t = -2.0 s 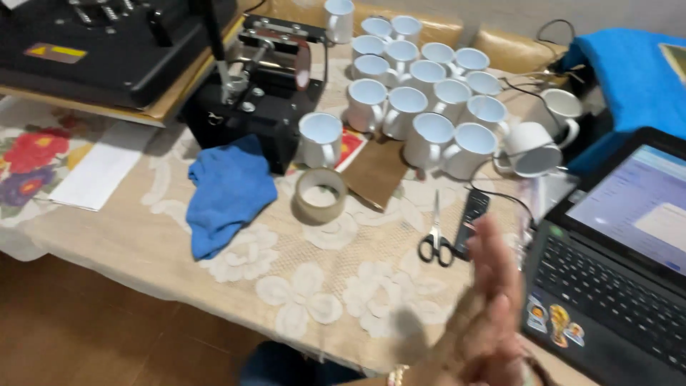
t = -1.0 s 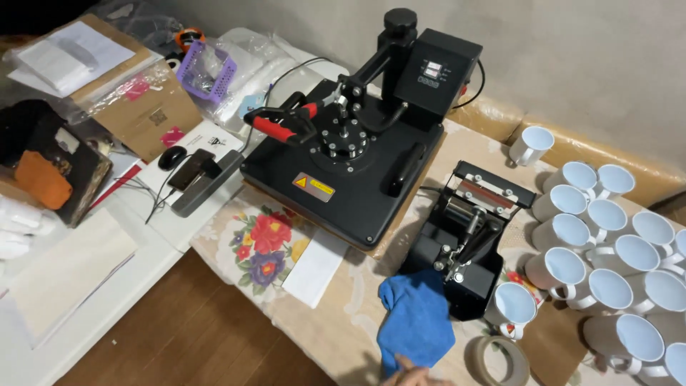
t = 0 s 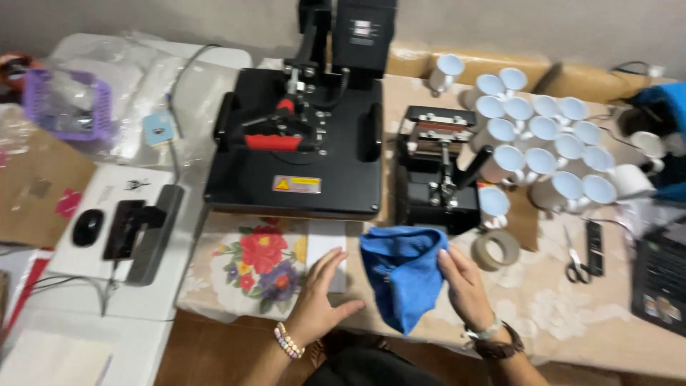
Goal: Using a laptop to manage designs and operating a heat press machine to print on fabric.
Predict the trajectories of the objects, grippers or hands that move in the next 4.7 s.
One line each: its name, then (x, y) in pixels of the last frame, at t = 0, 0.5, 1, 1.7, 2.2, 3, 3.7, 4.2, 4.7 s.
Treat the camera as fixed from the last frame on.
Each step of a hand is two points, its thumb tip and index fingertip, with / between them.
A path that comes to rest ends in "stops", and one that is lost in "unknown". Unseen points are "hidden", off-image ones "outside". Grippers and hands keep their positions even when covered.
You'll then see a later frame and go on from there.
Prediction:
blue microfiber cloth: (404, 272) (442, 302) (500, 306) (464, 297) (343, 266) (236, 231) (269, 243) (263, 215) (198, 227)
left hand: (363, 304)/(347, 256) (427, 287)/(409, 232) (465, 295)/(468, 265) (442, 292)/(445, 291) (292, 253)/(308, 247) (112, 199)/(151, 218) (192, 225)/(209, 242) (168, 206)/(161, 190) (88, 170)/(111, 160)
right hand: (440, 255)/(435, 267) (464, 286)/(453, 297) (486, 303)/(490, 310) (492, 297)/(480, 281) (413, 246)/(398, 228) (374, 201)/(360, 198) (384, 237)/(370, 225) (389, 220)/(389, 214) (361, 202)/(365, 230)

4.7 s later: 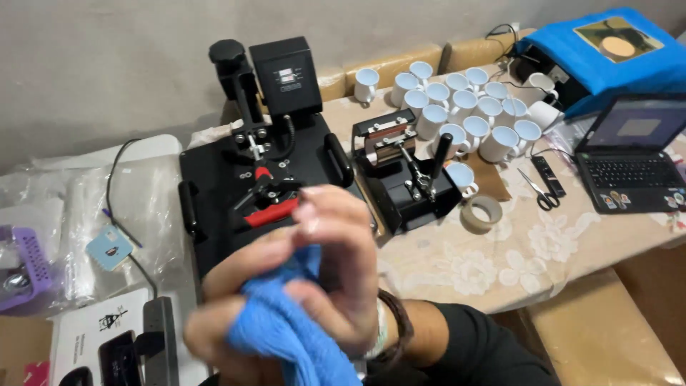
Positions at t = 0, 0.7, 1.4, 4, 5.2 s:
blue microfiber cloth: (292, 327) (517, 209) (449, 215) (422, 248) (482, 255)
left hand: (138, 329)/(151, 306) (404, 260)/(390, 235) (385, 294)/(379, 281) (337, 346)/(341, 333) (341, 319)/(342, 313)
right hand: (420, 232)/(438, 254) (509, 197)/(498, 185) (455, 221)/(458, 231) (433, 260)/(427, 254) (490, 255)/(485, 244)

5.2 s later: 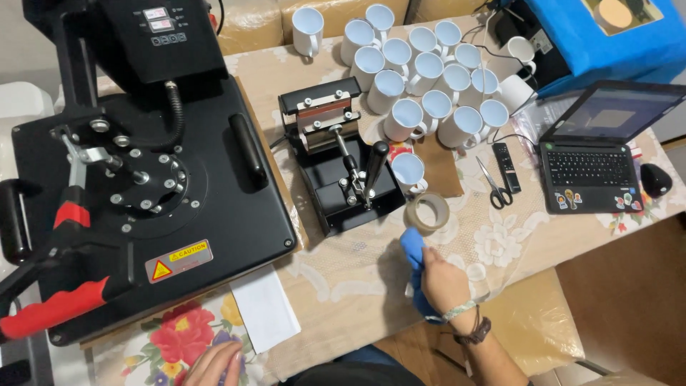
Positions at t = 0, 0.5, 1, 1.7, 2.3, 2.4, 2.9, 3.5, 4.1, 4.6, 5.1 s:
left hand: (241, 357)/(244, 346) (228, 371)/(234, 357) outside outside outside/(204, 380) outside/(233, 380) (303, 376)/(314, 355) outside/(276, 380) outside (132, 368)/(144, 355) (155, 357)/(172, 332)
right hand: (427, 267)/(424, 252) (309, 290)/(302, 263) (55, 318)/(10, 279) (83, 278)/(29, 261) outside outside (312, 363)/(300, 366) (275, 381)/outside outside (144, 357)/(146, 344) (152, 345)/(160, 330)

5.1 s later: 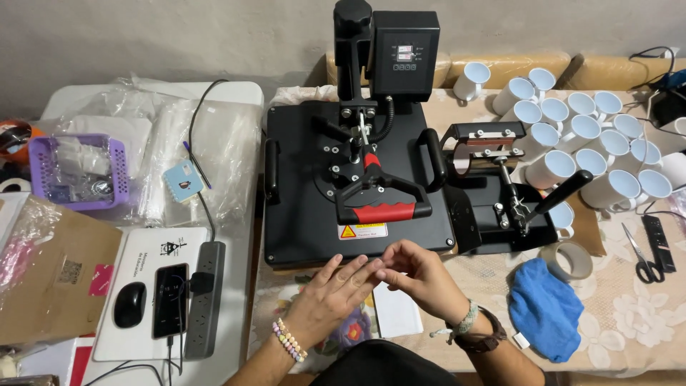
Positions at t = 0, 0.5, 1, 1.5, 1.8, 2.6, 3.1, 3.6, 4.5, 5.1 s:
left hand: (352, 293)/(380, 274) (394, 305)/(403, 261) (392, 272)/(407, 242) (402, 303)/(404, 296) (386, 313)/(385, 310) (378, 318)/(378, 293) (375, 313)/(376, 289) (372, 313)/(374, 290) stops
right hand: (378, 275)/(385, 266) (369, 306)/(374, 251) (354, 315)/(357, 266) (351, 318)/(352, 310) (337, 337)/(340, 313) (334, 349)/(333, 321) (332, 340)/(334, 316) (331, 339)/(332, 316) (329, 344)/(329, 321) (331, 345)/(329, 321)

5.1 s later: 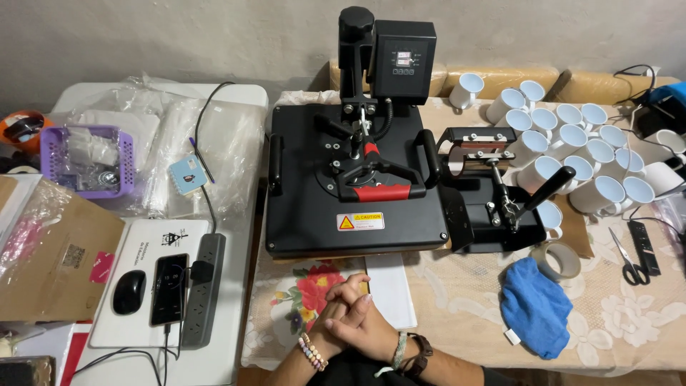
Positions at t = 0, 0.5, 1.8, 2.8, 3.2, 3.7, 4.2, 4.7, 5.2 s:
left hand: (368, 298)/(368, 280) (379, 320)/(377, 270) (365, 181)/(357, 154) (283, 158)/(269, 145) (281, 159)/(267, 145) stops
right hand: (328, 322)/(326, 301) (332, 338)/(329, 286) (363, 175)/(364, 162) (364, 168)/(354, 161) (362, 173)/(355, 164) (375, 175)/(361, 160) (379, 178)/(361, 158) (373, 178)/(357, 163) (363, 179)/(360, 175)

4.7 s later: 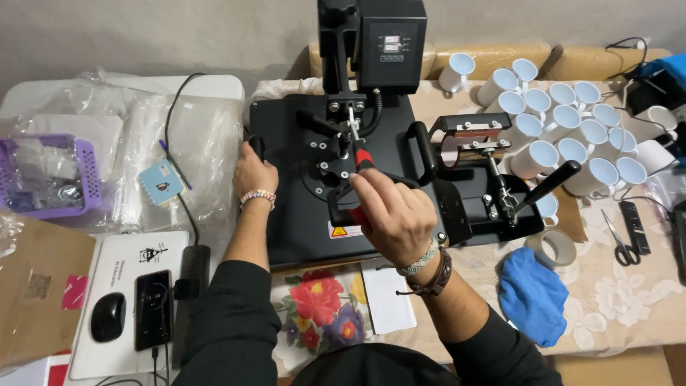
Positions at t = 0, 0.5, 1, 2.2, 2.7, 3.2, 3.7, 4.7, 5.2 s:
heat press lever with red grip: (377, 216) (378, 215) (384, 208) (381, 212) (382, 211) (382, 212) (386, 211) (401, 28) outside
right hand: (372, 192)/(352, 175) (360, 194)/(356, 188) (377, 177)/(371, 182) (364, 192)/(363, 190) (361, 193)/(363, 190) (361, 193)/(362, 191) (379, 207)/(357, 178) (502, 291)/(506, 270) outside

